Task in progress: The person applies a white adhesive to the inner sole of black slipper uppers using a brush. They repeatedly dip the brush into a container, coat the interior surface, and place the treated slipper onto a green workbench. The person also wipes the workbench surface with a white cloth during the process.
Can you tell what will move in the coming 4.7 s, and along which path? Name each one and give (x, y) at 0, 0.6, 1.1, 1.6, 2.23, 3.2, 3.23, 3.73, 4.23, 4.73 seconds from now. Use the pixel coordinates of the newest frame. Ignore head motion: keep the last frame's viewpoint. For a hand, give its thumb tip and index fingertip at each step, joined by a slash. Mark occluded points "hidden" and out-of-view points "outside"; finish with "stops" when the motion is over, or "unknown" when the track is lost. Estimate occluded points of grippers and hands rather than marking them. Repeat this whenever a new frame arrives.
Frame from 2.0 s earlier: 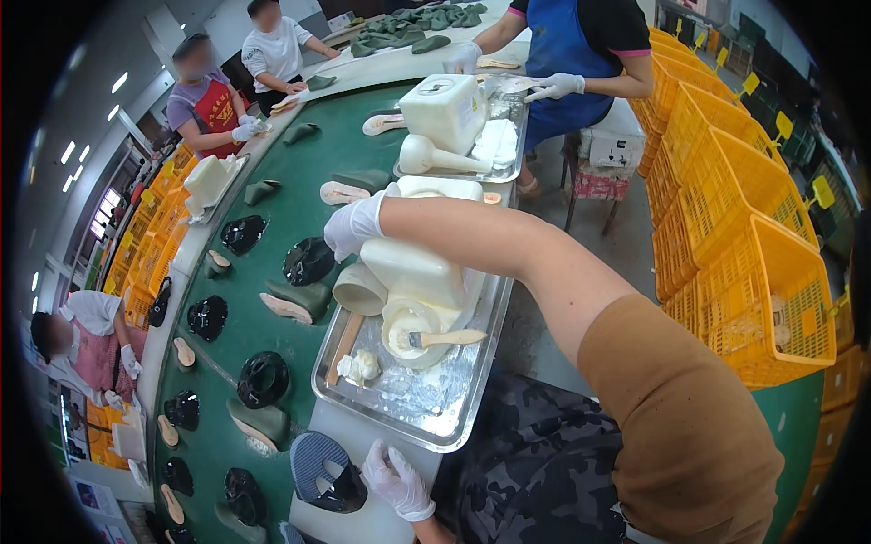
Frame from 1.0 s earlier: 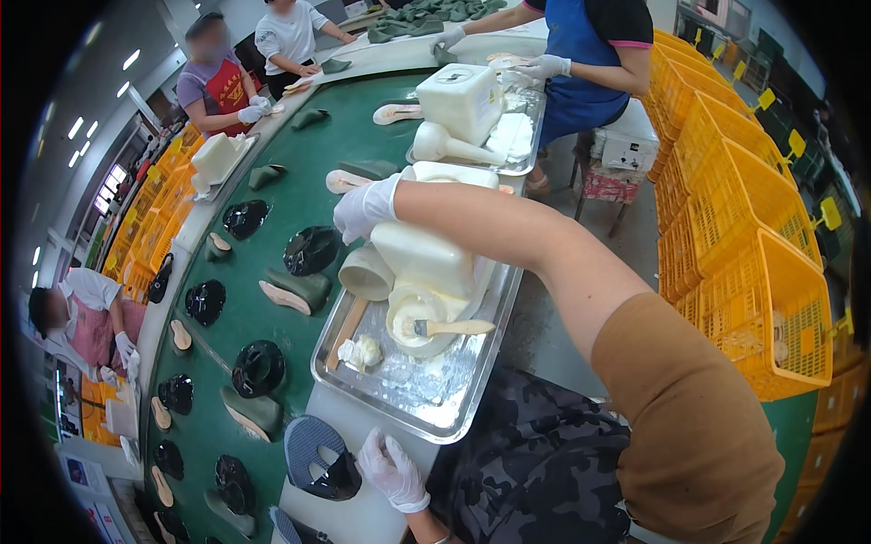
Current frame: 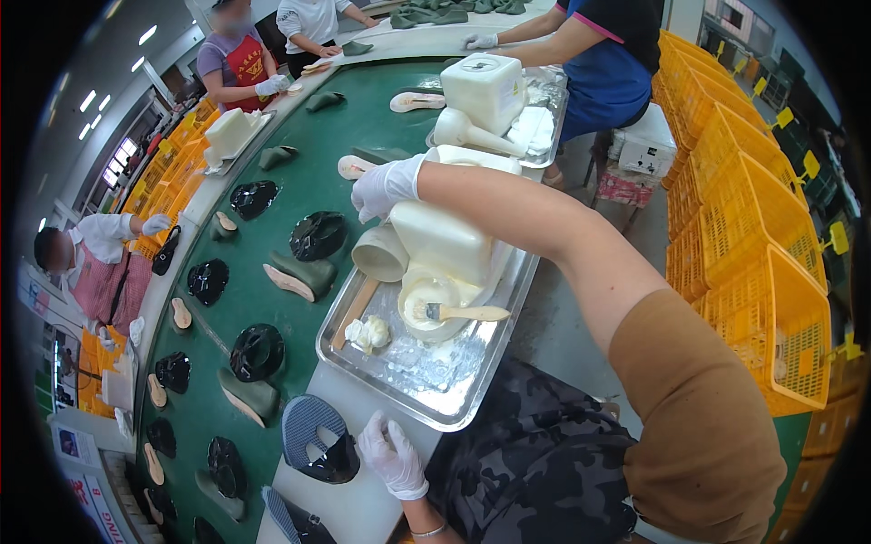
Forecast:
black glossy slipper upper: hidden hidden hidden hidden outside outside outside (393, 438) (435, 421) (395, 433)
left hand: (391, 426)/(380, 415) (394, 424)/(382, 413) (393, 423)/(382, 413) (433, 473)/(419, 464) outside outside unknown
right hand: (365, 222)/(366, 212) (366, 218)/(367, 211) (366, 217)/(369, 210) (365, 212)/(375, 206) (388, 160)/(385, 159) (370, 172)/(370, 168) (364, 178)/(365, 174) (432, 461)/(417, 460) (430, 428)/(440, 436) (484, 333)/(484, 295)

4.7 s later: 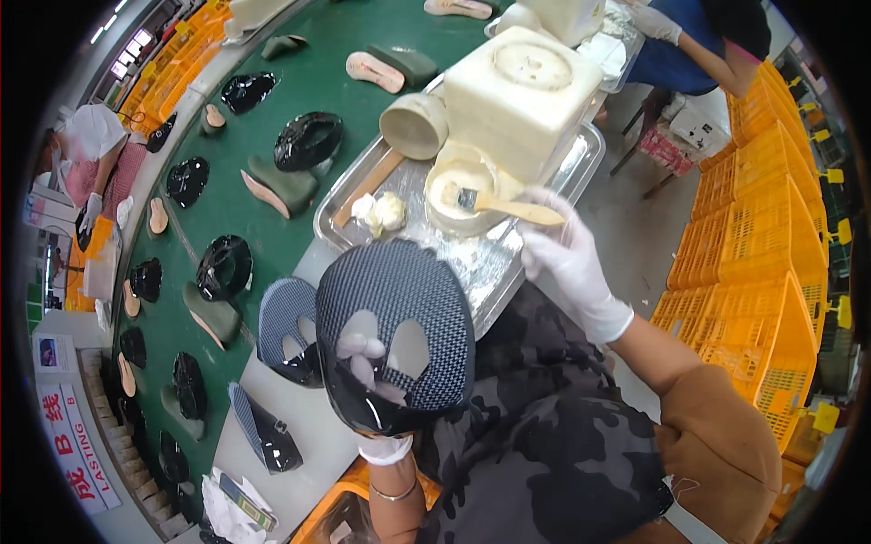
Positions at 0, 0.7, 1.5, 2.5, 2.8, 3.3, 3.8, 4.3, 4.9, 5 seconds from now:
black glossy slipper upper: (395, 337) (412, 344) (454, 317) (410, 317) (406, 288) (381, 282) (383, 317) (404, 336) (390, 343) (378, 334)
wooden-handled glue brush: (506, 207) (490, 184) (500, 195) (519, 180) (537, 169) (529, 192) (528, 193) (554, 211) (499, 223) (494, 212)
left hand: (377, 355)/(362, 339) (321, 324)/(379, 323) (370, 268)/(440, 282) (339, 332)/(375, 308) (376, 329)/(405, 323) (364, 347)/(391, 322) (439, 352)/(414, 320) (442, 365)/(419, 341) (420, 364)/(399, 344) (417, 355)/(398, 338)
right hand: (524, 235)/(528, 194) (488, 192)/(481, 169) (488, 210)/(471, 186) (540, 156)/(522, 153) (564, 140)/(543, 133) (541, 155)/(530, 153) (530, 167)/(526, 156) (551, 174)/(534, 164) (492, 213)/(496, 194) (490, 209)/(495, 190)

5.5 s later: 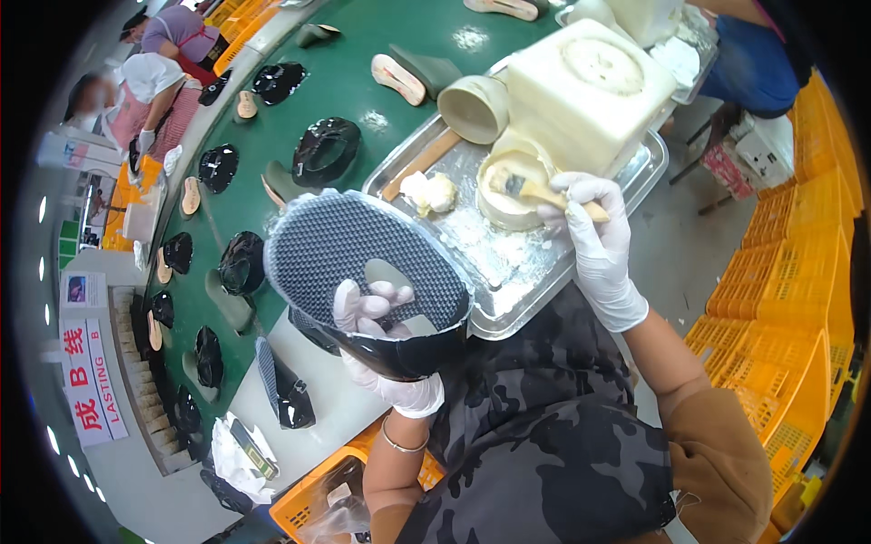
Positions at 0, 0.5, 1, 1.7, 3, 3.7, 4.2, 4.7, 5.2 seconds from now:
black glossy slipper upper: (370, 283) (413, 317) (482, 336) (511, 220) (519, 37) outside (415, 38) (428, 66) (428, 66)
wooden-handled glue brush: (550, 197) (574, 203) stops
left hand: (358, 331)/(348, 289) (435, 361)/(434, 328) (498, 389)/(505, 393) (385, 384)/(360, 372) (386, 362)/(370, 346) (364, 371)/(329, 357) (399, 382)/(351, 367) (400, 370)/(357, 353) (400, 360)/(349, 344)
right hand: (569, 210)/(577, 193) (499, 414)/(500, 299) (536, 407)/(509, 332) (598, 270)/(633, 175) (613, 6)/outside outside (451, 24)/(459, 46) (446, 61)/(462, 106) (424, 322)/(431, 337)

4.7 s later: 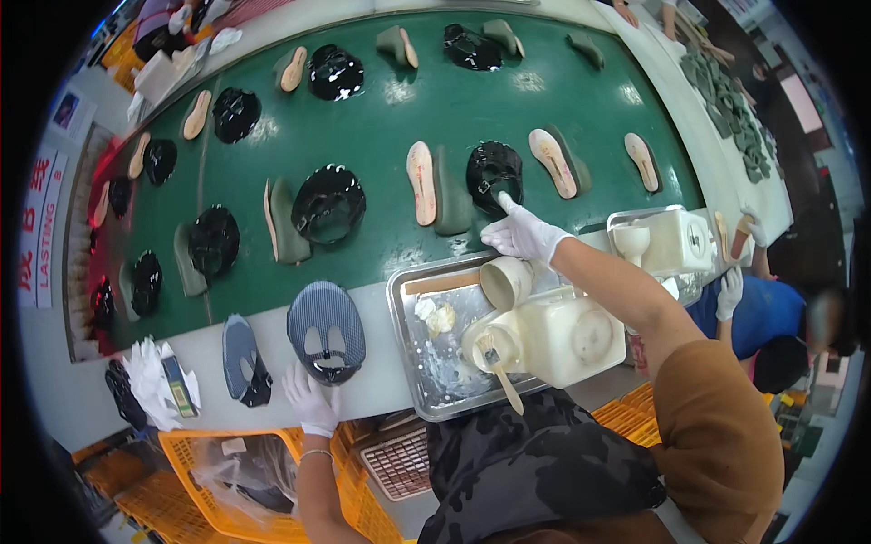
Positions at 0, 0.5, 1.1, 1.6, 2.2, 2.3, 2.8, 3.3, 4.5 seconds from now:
black glossy slipper upper: (325, 332) (325, 332) (342, 263) (358, 160) (310, 160) (313, 159) (407, 55) (580, 137) (541, 167)
left hand: (333, 390)/(309, 367) (337, 385)/(307, 361) (336, 385)/(312, 361) (336, 388)/(312, 361) (344, 393)/(317, 365) (346, 394)/(320, 366) (351, 396)/(323, 367) (338, 395)/(312, 368) (339, 402)/(321, 383)
right hand: (500, 193)/(484, 234) (375, 382)/(372, 388) (355, 292)/(357, 291) (435, 189)/(435, 193) (333, 187)/(329, 174) (330, 188)/(327, 175) (417, 100)/(428, 84) (580, 162)/(594, 155) (361, 353)/(365, 346)

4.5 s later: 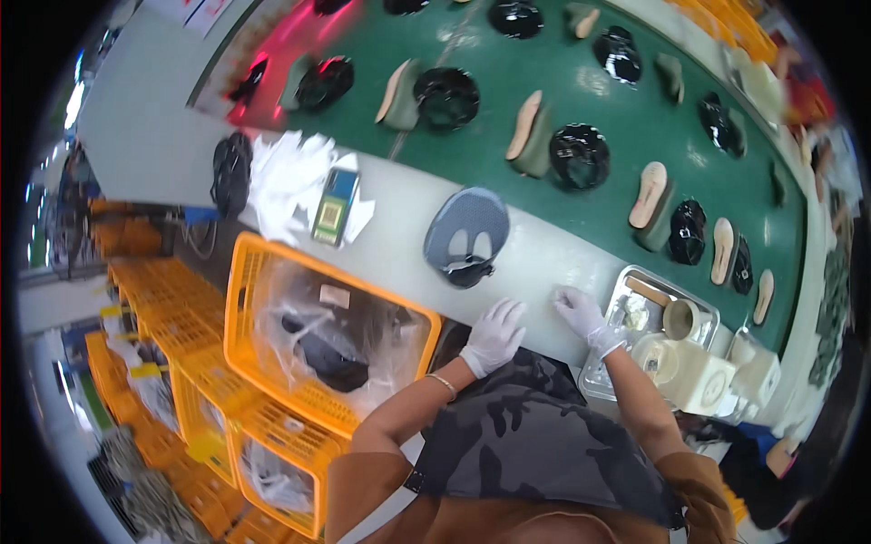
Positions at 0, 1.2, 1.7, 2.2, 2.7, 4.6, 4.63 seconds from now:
black glossy slipper upper: (578, 156) (578, 156) (578, 156) (578, 156) (578, 156) (517, 106) (511, 105)
white wiping cloth: (268, 184) (268, 184) (268, 187) (249, 125) (571, 269) (577, 134) (574, 131)
left hand: (519, 330)/(519, 304) (274, 214)/(271, 218) (263, 202)/(261, 203) (209, 138)/(222, 127) (576, 268)/(581, 271) (500, 120)/(525, 97) (487, 117)/(515, 93)
right hand: (560, 299)/(563, 295) (568, 289)/(574, 291) (568, 289)/(575, 288) (566, 285)/(571, 288) (572, 274)/(575, 250) (589, 111)/(589, 112) (583, 105)/(582, 108)

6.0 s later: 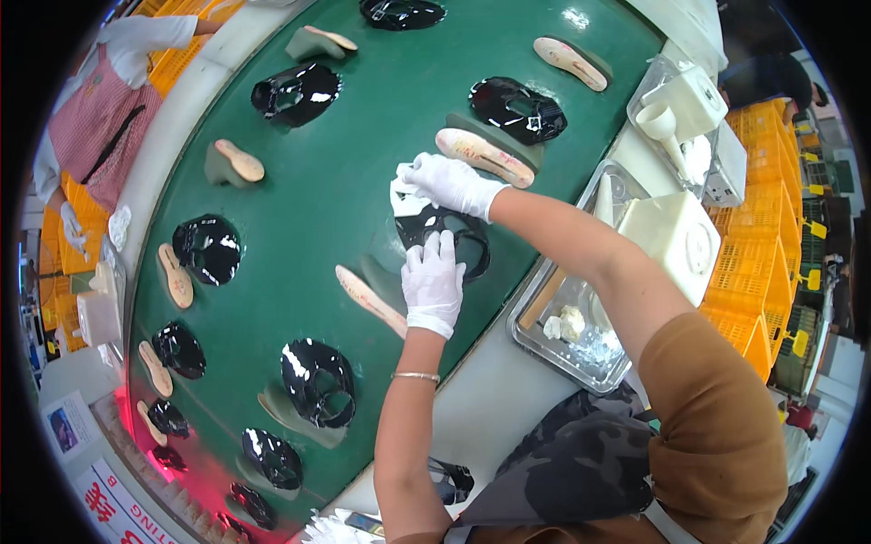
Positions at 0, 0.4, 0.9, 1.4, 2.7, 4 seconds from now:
black glossy slipper upper: (450, 480) (450, 480) (450, 480) (450, 480) (424, 451) (588, 32)
black glossy slipper upper: (440, 234) (429, 231) (419, 243) stops
white wiping cloth: (410, 190) (398, 127) (459, 96) (448, 39) (490, 363) (490, 363)
left hand: (457, 263)/(447, 235) (440, 255)/(428, 233) (418, 351)/(403, 332) (424, 400)/(411, 383) (463, 461)/(435, 467) (518, 401)/(474, 422)
right hand: (419, 189)/(411, 177) (409, 118)/(402, 112) (475, 93)/(472, 86) (454, 42)/(460, 44) (534, 417)/(521, 404) (597, 55)/(596, 53)

